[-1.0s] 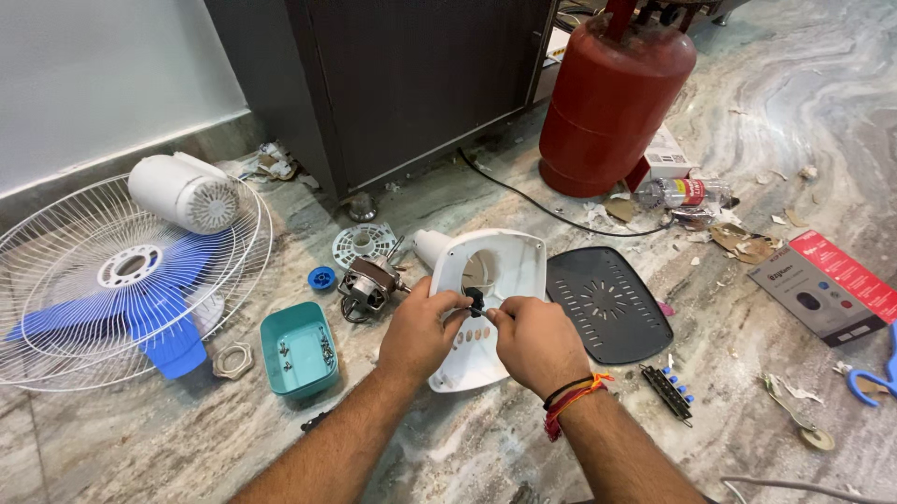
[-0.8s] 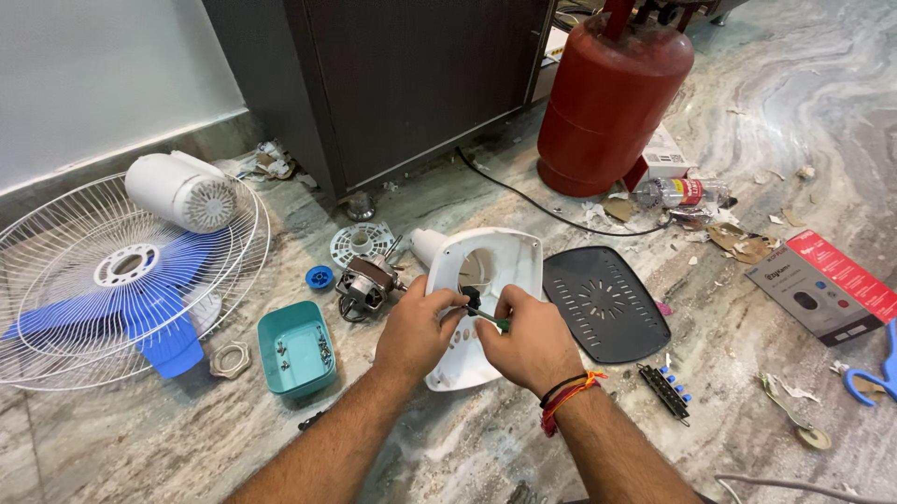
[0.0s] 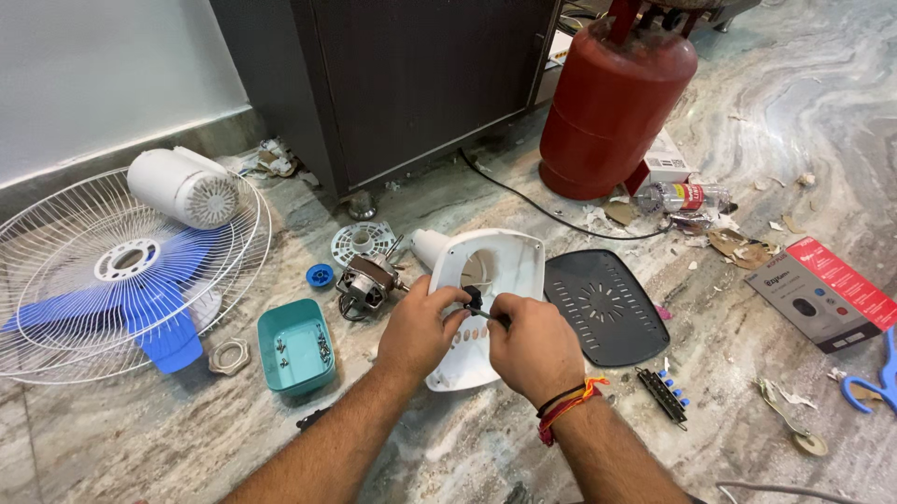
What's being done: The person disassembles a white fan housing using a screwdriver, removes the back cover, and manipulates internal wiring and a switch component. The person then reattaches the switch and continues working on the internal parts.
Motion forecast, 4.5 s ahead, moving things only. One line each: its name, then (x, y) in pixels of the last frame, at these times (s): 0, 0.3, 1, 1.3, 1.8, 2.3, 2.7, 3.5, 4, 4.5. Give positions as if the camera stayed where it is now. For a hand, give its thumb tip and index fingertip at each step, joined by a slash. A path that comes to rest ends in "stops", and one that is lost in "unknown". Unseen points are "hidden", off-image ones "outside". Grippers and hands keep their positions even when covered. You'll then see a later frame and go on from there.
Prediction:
right hand: (491, 320)/(495, 318) (487, 312)/(497, 324) (487, 320)/(501, 325) (489, 314)/(500, 328) (493, 320)/(499, 323) (496, 323)/(496, 315) (492, 328)/(501, 323) (488, 312)/(494, 322) (479, 312)/(477, 311) (493, 320)/(494, 319)

